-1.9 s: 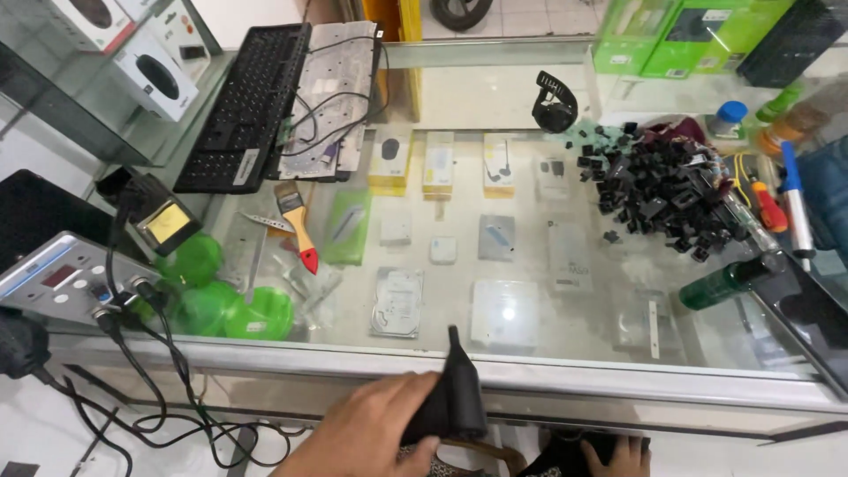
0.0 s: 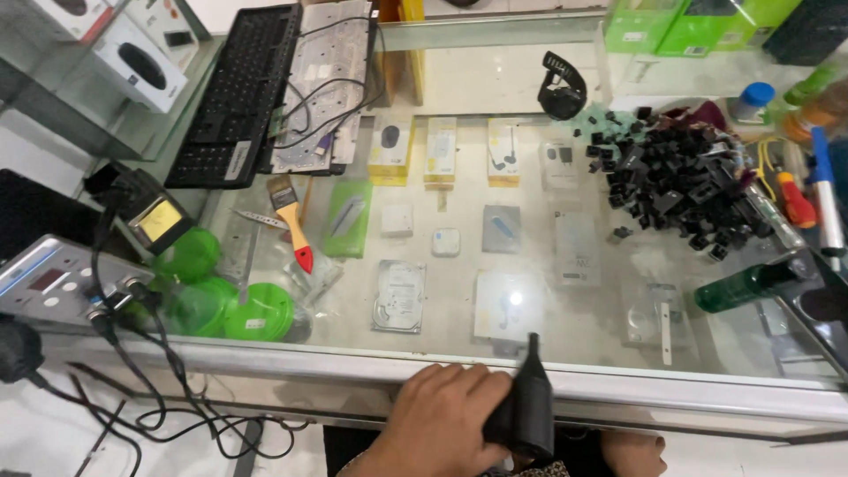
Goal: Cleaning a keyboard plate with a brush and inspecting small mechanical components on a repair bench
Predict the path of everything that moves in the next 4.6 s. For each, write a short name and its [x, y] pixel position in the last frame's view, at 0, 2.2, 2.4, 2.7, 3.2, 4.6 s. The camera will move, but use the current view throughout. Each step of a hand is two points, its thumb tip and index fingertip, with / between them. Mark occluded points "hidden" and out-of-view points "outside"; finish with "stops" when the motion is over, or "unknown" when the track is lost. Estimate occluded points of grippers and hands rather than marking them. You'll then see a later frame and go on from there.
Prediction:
black handheld air blower: [526, 408] [501, 211] [488, 214] [460, 267] [410, 365] [510, 420]
left hand: [496, 453]/[494, 390] [478, 234]/[492, 197] [467, 241]/[476, 203] [385, 402]/[381, 382] [404, 385]/[424, 374] [520, 451]/[524, 411]

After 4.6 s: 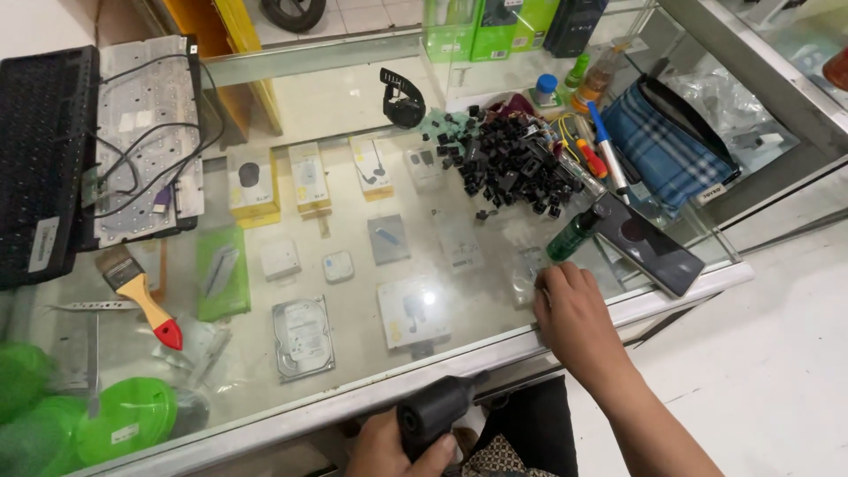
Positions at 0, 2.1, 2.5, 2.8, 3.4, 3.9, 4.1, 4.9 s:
black handheld air blower: [432, 413] outside [214, 472] [336, 390] [262, 404] [251, 400] [252, 394] [343, 385]
left hand: [447, 437]/[443, 399] outside outside/[201, 474] [350, 435]/[321, 403] [268, 448]/[276, 401] [259, 436]/[273, 409] [262, 432]/[276, 405] [332, 441]/[342, 363]

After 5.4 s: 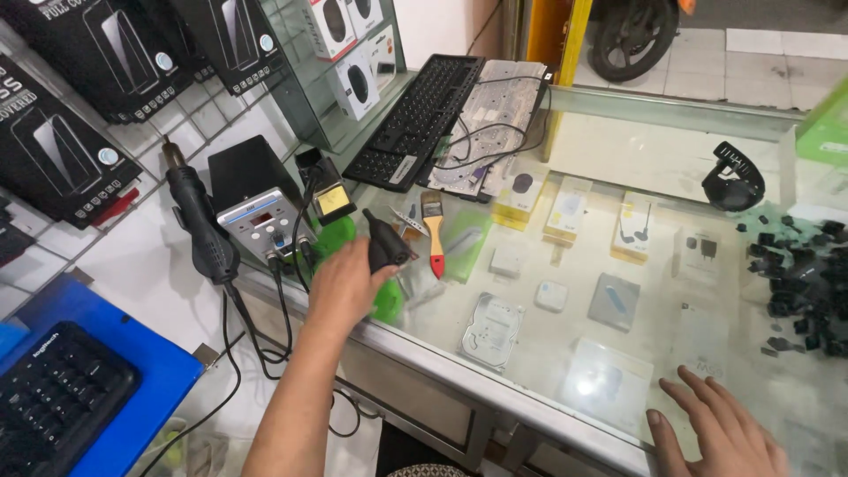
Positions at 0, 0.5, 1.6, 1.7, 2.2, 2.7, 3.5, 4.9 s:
black handheld air blower: [386, 245] [367, 230] [354, 245] stops
wooden paintbrush with red tip: [433, 231] [433, 231] [433, 231] [433, 231] [440, 237] [569, 221] [588, 223] [597, 254]
small black keycap: [778, 343] [778, 343] hidden hidden [675, 309] [672, 312] [648, 241] [666, 246]
left hand: [399, 271]/[370, 255] [376, 254]/[352, 233] [585, 270]/[572, 266] [550, 245]/[546, 239] [454, 245]/[429, 211] [560, 220]/[598, 214] [604, 219]/[623, 213] [621, 242]/[639, 236]
right hand: [649, 406]/[661, 380] [656, 418]/[667, 389] [758, 362]/[772, 338] [763, 350]/[773, 334] [682, 317]/[678, 303] [705, 311]/[697, 295] [656, 244]/[650, 232] [673, 251]/[672, 244]

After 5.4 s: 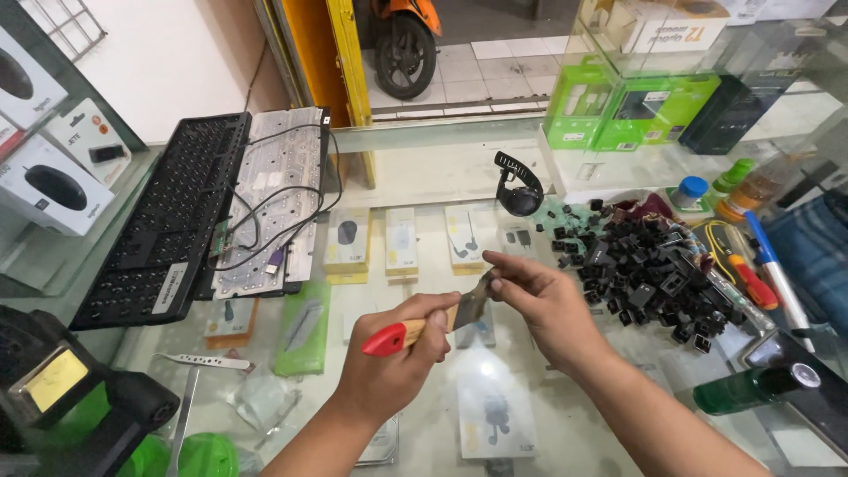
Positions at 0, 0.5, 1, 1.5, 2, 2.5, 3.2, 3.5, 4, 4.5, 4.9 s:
wooden paintbrush with red tip: [429, 319] [424, 323] [426, 320] [428, 323] [407, 306] [404, 326] [409, 330] [412, 327] [433, 339] [421, 333] [419, 330]
small black keycap: [493, 280] [486, 286] [490, 289] [491, 287] [481, 294] [493, 285] [487, 282] [496, 278] [505, 284] [504, 284] [499, 289]
left hand: [440, 316]/[458, 295] [437, 318]/[456, 301] [434, 317]/[454, 295] [435, 315]/[453, 290] [420, 301]/[440, 282] [418, 309]/[441, 303] [422, 318]/[446, 301] [420, 320]/[445, 301] [443, 335]/[460, 302] [439, 324]/[464, 305] [433, 321]/[457, 303]
right hand: [494, 284]/[484, 260] [487, 289]/[478, 277] [492, 293]/[495, 282] [490, 290]/[492, 272] [487, 299]/[490, 249] [501, 286]/[504, 236] [494, 293]/[489, 266] [503, 280]/[483, 253] [509, 279]/[489, 270] [509, 275]/[492, 277] [501, 282]/[487, 275]

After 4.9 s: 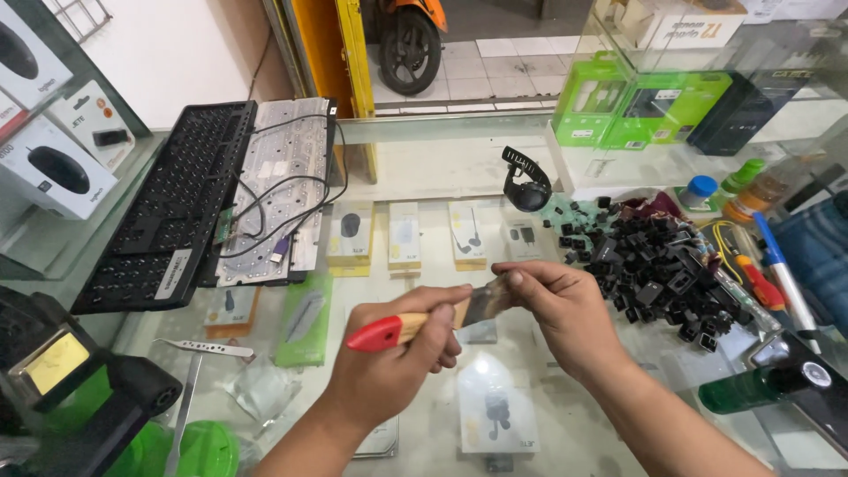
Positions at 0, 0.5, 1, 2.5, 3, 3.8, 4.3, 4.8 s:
wooden paintbrush with red tip: [432, 318] [429, 315] [434, 323] [458, 347] [439, 340] [407, 296] [408, 293] [433, 273]
small black keycap: [509, 282] [512, 275] [512, 277] [501, 282] [491, 282] [487, 293] [334, 315] [334, 315]
left hand: [446, 310]/[469, 293] [442, 328]/[453, 294] [444, 328]/[460, 302] [464, 344]/[478, 336] [453, 329]/[466, 324] [419, 287]/[427, 280] [418, 285]/[422, 278] [451, 295]/[459, 274]
right hand: [511, 275]/[496, 268] [517, 282]/[516, 268] [519, 280]/[514, 266] [508, 282]/[495, 270] [503, 286]/[496, 275] [485, 298]/[484, 291] [615, 274]/[611, 263] [630, 292]/[634, 271]

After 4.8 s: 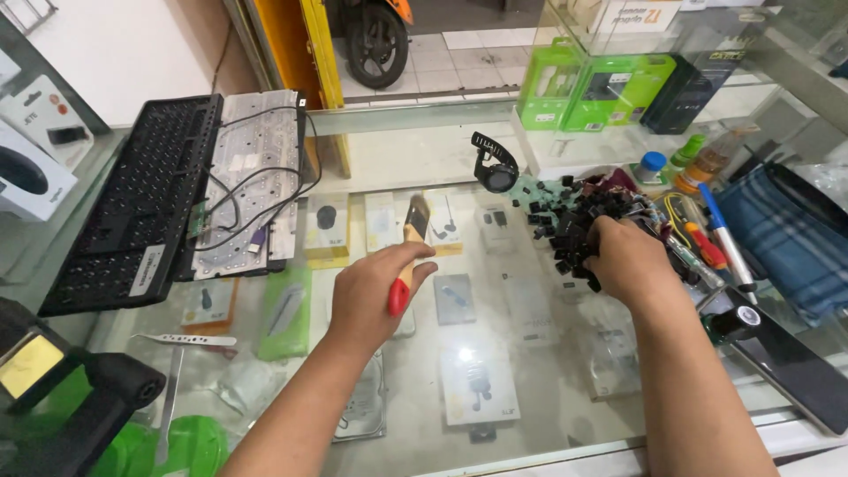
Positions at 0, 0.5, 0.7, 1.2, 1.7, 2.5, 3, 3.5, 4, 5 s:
wooden paintbrush with red tip: [409, 252] [388, 240] [306, 254] [249, 218] [335, 236] [426, 315] [422, 294] [436, 321] [439, 315] [425, 301]
small black keycap: hidden hidden hidden hidden [581, 257] [482, 253] [480, 256] [485, 250] stops
left hand: [428, 272]/[434, 252] [376, 270]/[400, 255] [307, 277]/[325, 262] [273, 215]/[278, 219] [351, 240]/[355, 238] [448, 301]/[468, 301] [437, 289]/[453, 290] [452, 308]/[465, 311] [450, 306]/[460, 311] [460, 297]/[461, 278]
right hand: [592, 263]/[595, 243] [591, 265]/[587, 238] [592, 264]/[593, 243] [577, 240]/[568, 220] [584, 282]/[581, 250] [487, 269]/[475, 241] [488, 257]/[469, 242] [495, 254]/[480, 235] [497, 256]/[481, 238] [502, 252]/[486, 236]

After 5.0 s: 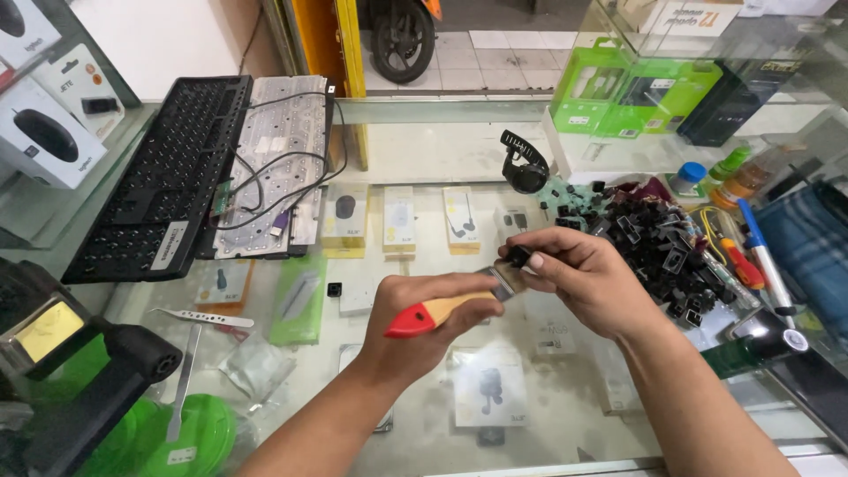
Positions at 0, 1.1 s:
left hand: [491, 300]/[492, 280] [489, 295]/[500, 296]

